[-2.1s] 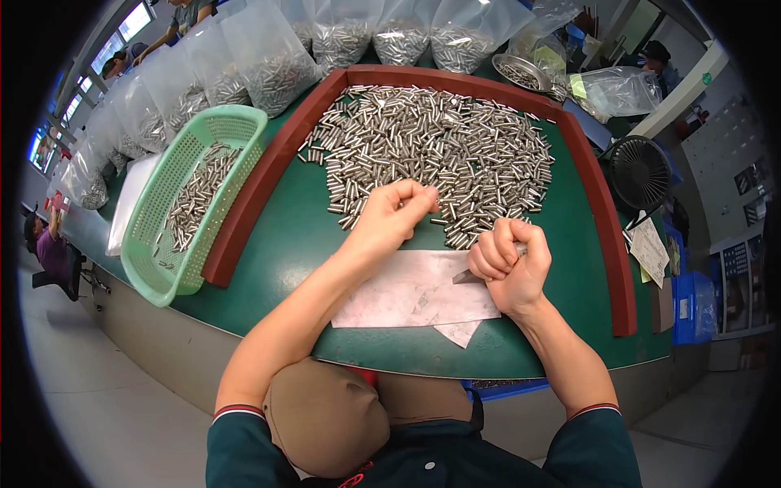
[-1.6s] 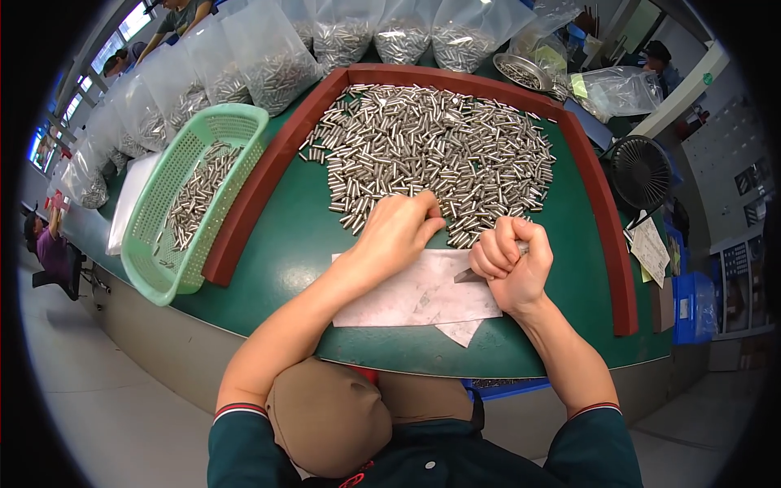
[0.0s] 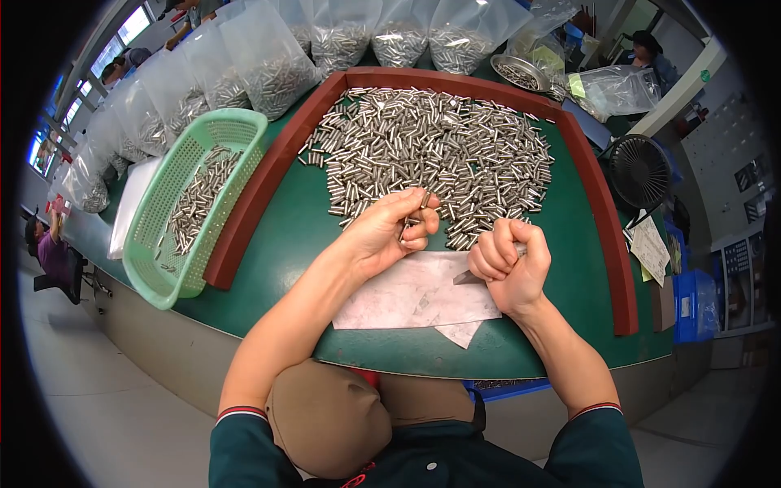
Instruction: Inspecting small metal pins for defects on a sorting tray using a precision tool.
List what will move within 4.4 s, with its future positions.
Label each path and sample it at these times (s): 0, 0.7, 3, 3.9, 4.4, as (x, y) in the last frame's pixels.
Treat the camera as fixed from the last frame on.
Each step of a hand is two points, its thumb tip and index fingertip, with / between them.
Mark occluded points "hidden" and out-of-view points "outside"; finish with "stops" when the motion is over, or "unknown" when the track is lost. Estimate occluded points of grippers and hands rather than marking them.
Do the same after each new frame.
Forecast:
metal scraper tool: hidden (481, 275) hidden hidden (466, 264)
small steel pin: (426, 199) (444, 257) hidden (434, 264) (430, 227)
left hand: (420, 192)/(432, 204) (441, 261)/(433, 253) unknown

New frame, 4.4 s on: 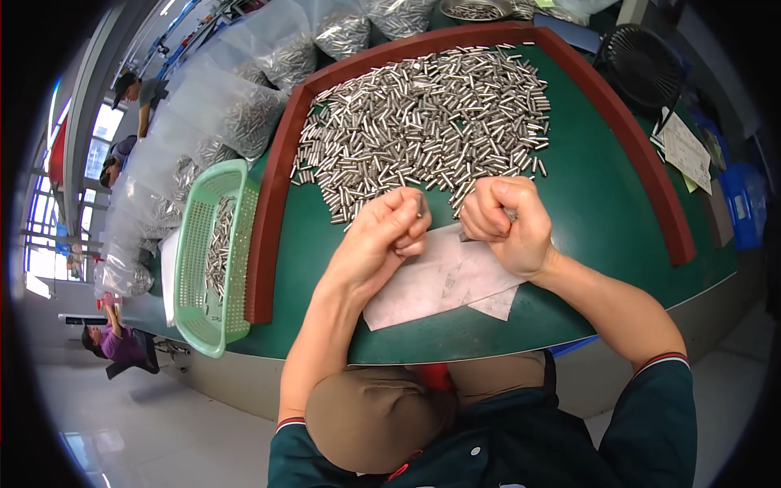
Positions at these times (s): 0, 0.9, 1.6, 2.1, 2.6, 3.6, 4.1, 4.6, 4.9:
small steel pin: hidden (394, 191) (387, 177) (400, 174) (401, 178) (452, 238) stops
left hand: (411, 201)/(418, 212) (392, 198)/(388, 191) (379, 180)/(385, 183) (389, 181)/(397, 171) (388, 180)/(402, 174) (444, 229)/(435, 228) (440, 247)/(431, 245) stops

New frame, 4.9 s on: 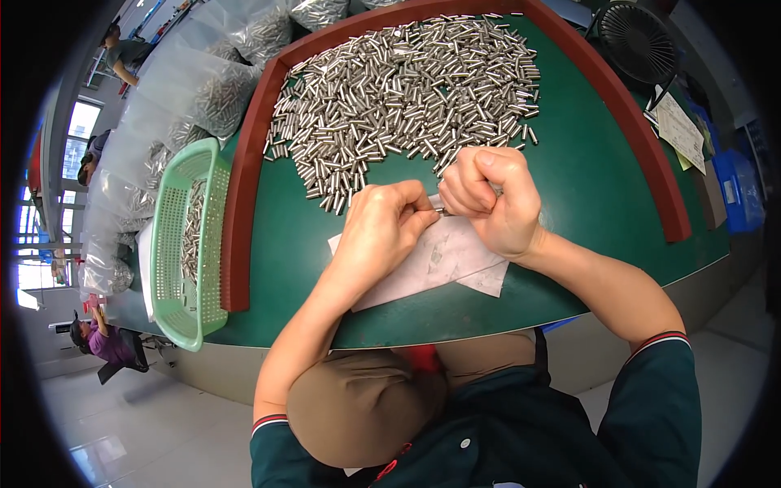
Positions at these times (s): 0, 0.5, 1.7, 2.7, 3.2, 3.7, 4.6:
left hand: (427, 217)/(417, 215) (387, 176)/(386, 184) (435, 143)/(405, 152) (373, 165)/(381, 167) (378, 172)/(371, 159) (378, 169)/(371, 170) (155, 199)/(152, 192)
right hand: (477, 155)/(494, 202) (461, 161)/(483, 204) (417, 296)/(433, 291) (431, 296)/(450, 286) (433, 294)/(452, 284) stops

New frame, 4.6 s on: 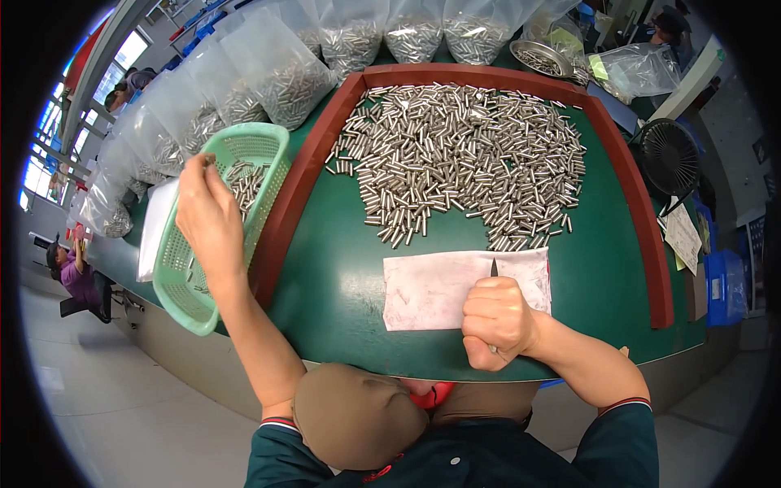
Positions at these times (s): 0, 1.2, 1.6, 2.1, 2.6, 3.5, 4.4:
metal scraper tool: (494, 271) (517, 264) (498, 268) (498, 268) (498, 268) (492, 270) (490, 269)
small steel pin: hidden (474, 265) (473, 268) (473, 268) (475, 267) (446, 205) hidden
left hand: (210, 168)/(207, 159) (463, 271)/(462, 261) (460, 270)/(458, 264) (459, 269)/(460, 263) (462, 268)/(461, 261) (435, 214)/(438, 204) (419, 200)/(436, 195)
right hand: (470, 338)/(486, 334) (559, 245)/(551, 279) (542, 230)/(539, 268) (541, 225)/(540, 264) (530, 224)/(532, 263) (529, 235)/(529, 271) (534, 234)/(534, 270)

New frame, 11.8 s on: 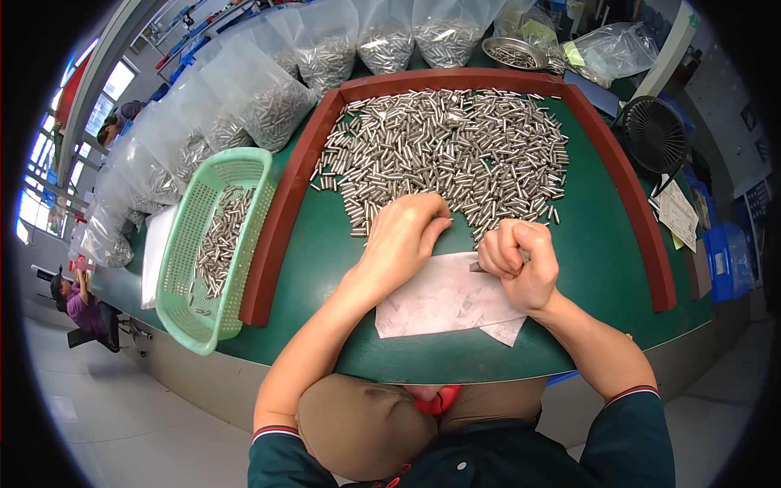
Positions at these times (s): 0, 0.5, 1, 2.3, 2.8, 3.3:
small steel pin: hidden (439, 215) (433, 219) (461, 269) (461, 266) (430, 226)
left hand: (441, 222)/(436, 220) (427, 212)/(437, 212) (428, 211)/(438, 218) (451, 272)/(444, 269) (454, 270)/(446, 267) (421, 217)/(434, 214)

